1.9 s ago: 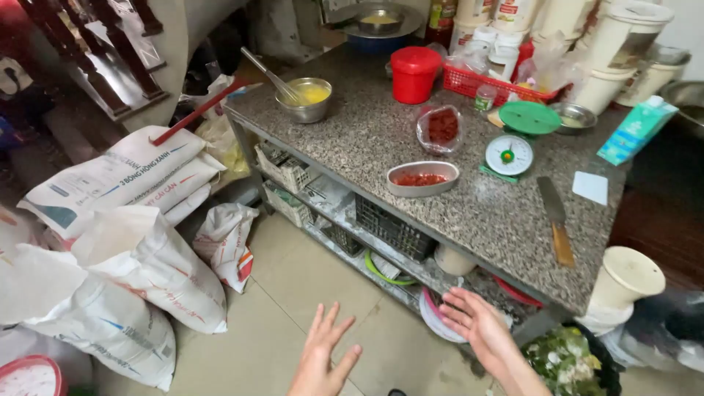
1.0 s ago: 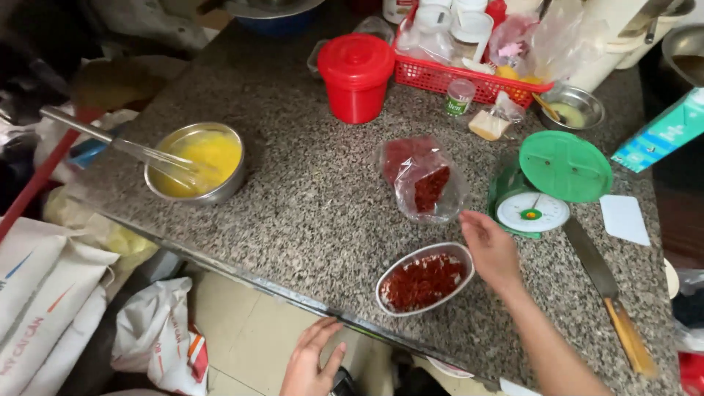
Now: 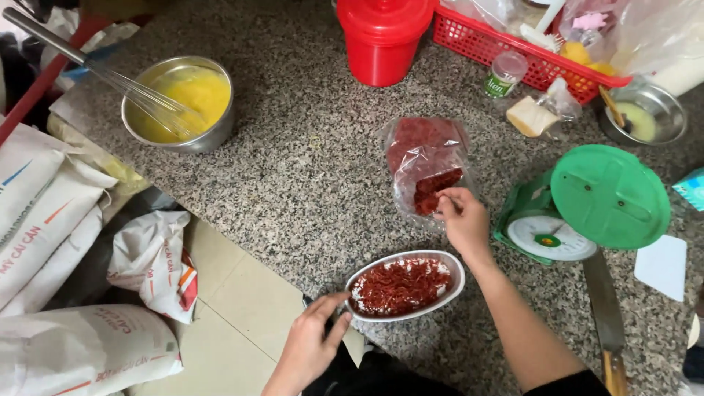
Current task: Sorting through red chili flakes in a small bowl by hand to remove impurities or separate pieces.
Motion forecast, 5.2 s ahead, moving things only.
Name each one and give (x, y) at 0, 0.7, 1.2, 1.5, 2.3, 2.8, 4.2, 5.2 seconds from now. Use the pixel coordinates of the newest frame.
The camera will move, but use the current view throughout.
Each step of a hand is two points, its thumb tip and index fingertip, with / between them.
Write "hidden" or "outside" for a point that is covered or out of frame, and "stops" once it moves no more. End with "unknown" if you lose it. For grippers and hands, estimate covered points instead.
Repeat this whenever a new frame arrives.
oval metal dish of red chili shreds: (404, 285) (417, 295) (407, 295) stops
pinch of red chili shreds: hidden hidden hidden hidden (439, 205) (433, 257) (400, 286) (407, 288)
left hand: (347, 319)/(348, 296) (385, 305)/(386, 285) (388, 304)/(388, 283) (403, 282)/(409, 263) (440, 214)/(441, 200) (431, 262)/(433, 258) (389, 292)/(399, 282) (365, 281)/(367, 282)
right hand: (443, 203)/(440, 196) (451, 209)/(449, 198) (463, 206)/(457, 201) (451, 209)/(455, 197) (477, 218)/(474, 215) (444, 254)/(440, 249) (400, 291)/(400, 293) (406, 289)/(401, 293)

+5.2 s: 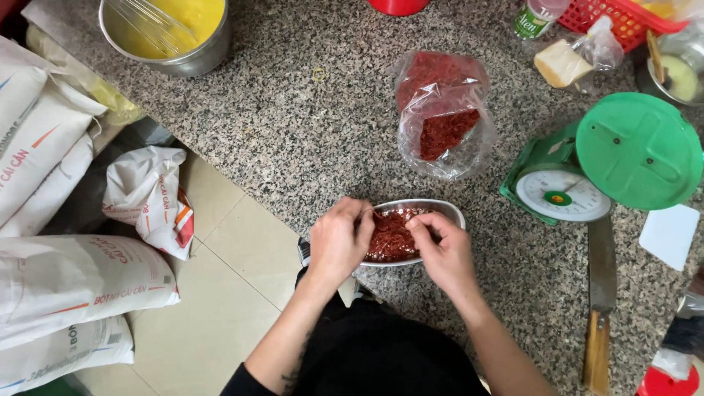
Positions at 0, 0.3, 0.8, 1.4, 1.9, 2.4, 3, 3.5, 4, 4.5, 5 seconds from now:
left hand: (368, 215)/(369, 216) (385, 230)/(385, 226) (385, 229)/(390, 224) (384, 224)/(390, 225) (397, 237)/(398, 224) (402, 238)/(403, 231) (378, 217)/(381, 217) (392, 232)/(393, 222) (397, 235)/(394, 235) (396, 233)/(392, 231) (370, 213)/(376, 211)
right hand: (409, 224)/(404, 228) (411, 222)/(405, 225) (424, 218)/(406, 214) (421, 221)/(405, 214) (421, 226)/(406, 208) (412, 225)/(408, 214) (419, 224)/(410, 211) (412, 226)/(409, 212) (405, 231)/(404, 209) (399, 235)/(401, 212) (406, 228)/(407, 222)

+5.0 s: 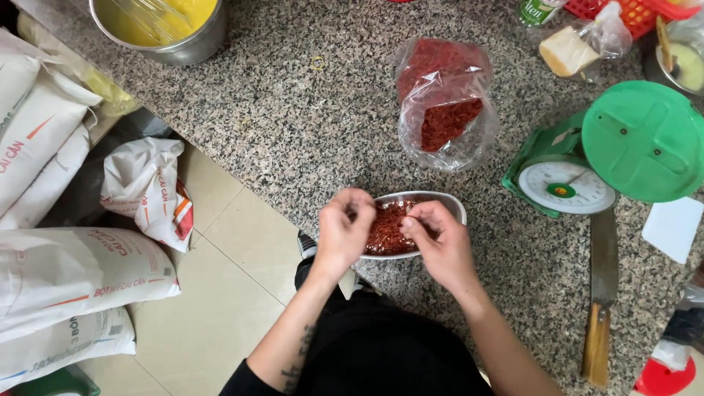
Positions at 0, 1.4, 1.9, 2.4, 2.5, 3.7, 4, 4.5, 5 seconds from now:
left hand: (368, 206)/(375, 204) (386, 228)/(383, 226) (395, 229)/(399, 222) (393, 229)/(396, 224) (388, 224)/(392, 220) (392, 233)/(390, 230) (379, 229)/(378, 228) (384, 229)/(384, 227) (386, 231)/(384, 232)
right hand: (405, 221)/(406, 216) (415, 218)/(407, 211) (405, 225)/(412, 201) (401, 227)/(405, 202) (408, 222)/(408, 203) (406, 217)/(402, 218) (417, 214)/(416, 215) (411, 217)/(404, 219) (407, 217)/(403, 217)

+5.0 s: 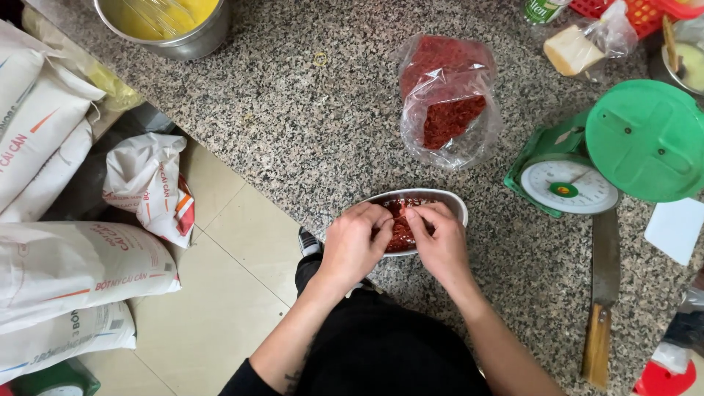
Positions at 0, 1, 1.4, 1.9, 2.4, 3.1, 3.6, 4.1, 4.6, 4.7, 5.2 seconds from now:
left hand: (389, 226)/(386, 228) (393, 224)/(396, 222) (389, 222)/(389, 222) (392, 221)/(389, 227) (370, 210)/(378, 211) (382, 206)/(387, 208) (385, 226)/(389, 220) (399, 224)/(403, 220) (395, 217)/(397, 213) (394, 215)/(398, 212) (399, 218)/(401, 214)
right hand: (409, 213)/(405, 213) (399, 221)/(395, 217) (402, 216)/(397, 224) (400, 226)/(394, 224) (412, 218)/(406, 216) (396, 223)/(390, 223) (460, 188)/(417, 191) (428, 199)/(409, 189) (409, 212)/(403, 210) (406, 215)/(402, 213) (400, 219)/(399, 215)

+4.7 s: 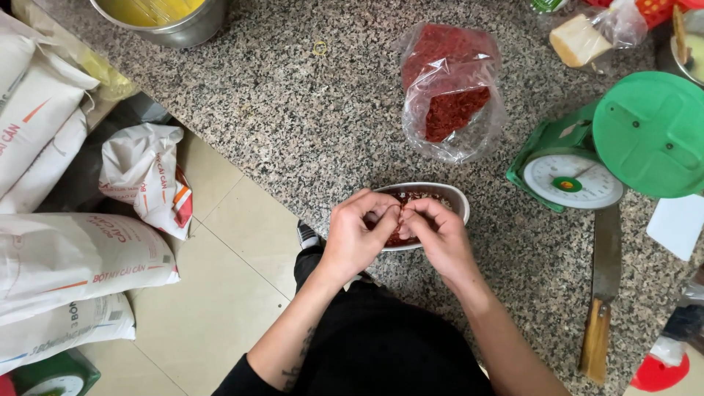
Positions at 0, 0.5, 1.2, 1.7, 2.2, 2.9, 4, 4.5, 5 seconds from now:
small clump of red chili shreds: hidden hidden hidden hidden hidden hidden hidden (457, 128) (433, 168)
left hand: (394, 213)/(398, 210) (399, 216)/(401, 211) (393, 216)/(396, 215) (392, 219)/(393, 217) (382, 214)/(390, 212) (384, 222)/(381, 224) (376, 219)/(377, 214) (380, 220)/(382, 215) (386, 210)/(388, 201)
right hand: (406, 213)/(402, 211) (401, 217)/(400, 213) (399, 219)/(400, 216) (406, 212)/(399, 217) (418, 203)/(412, 210) (422, 206)/(414, 222) (452, 130)/(471, 116) (454, 129)/(455, 127) (447, 167)/(428, 157)

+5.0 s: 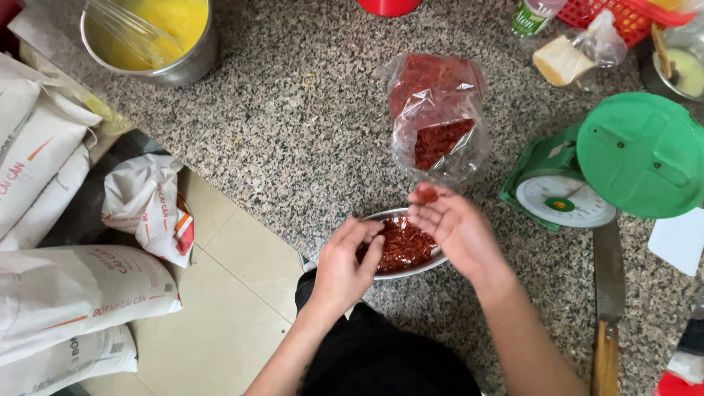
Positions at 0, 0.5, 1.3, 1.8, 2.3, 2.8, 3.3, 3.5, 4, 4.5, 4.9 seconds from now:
small clump of red chili shreds: (426, 195) (394, 244) (411, 244) (403, 246) (400, 243) (393, 247) (403, 245) (412, 242) (384, 246) (382, 248) (392, 246)
left hand: (379, 240)/(381, 230) (381, 243)/(387, 241) (369, 245)/(378, 237) (397, 257)/(395, 250) (375, 244)/(378, 245) (383, 251)/(381, 253) (361, 239)/(360, 241) (369, 241)/(371, 243) (380, 245)/(383, 248) (376, 253)/(377, 255) (360, 246)/(361, 245)
right hand: (439, 193)/(420, 184) (401, 232)/(386, 227) (419, 228)/(397, 225) (413, 227)/(388, 231) (406, 236)/(395, 234) (399, 235)/(393, 236) (407, 236)/(396, 239) (417, 230)/(402, 226) (386, 248)/(382, 246) (386, 244)/(382, 246) (394, 243)/(389, 243)

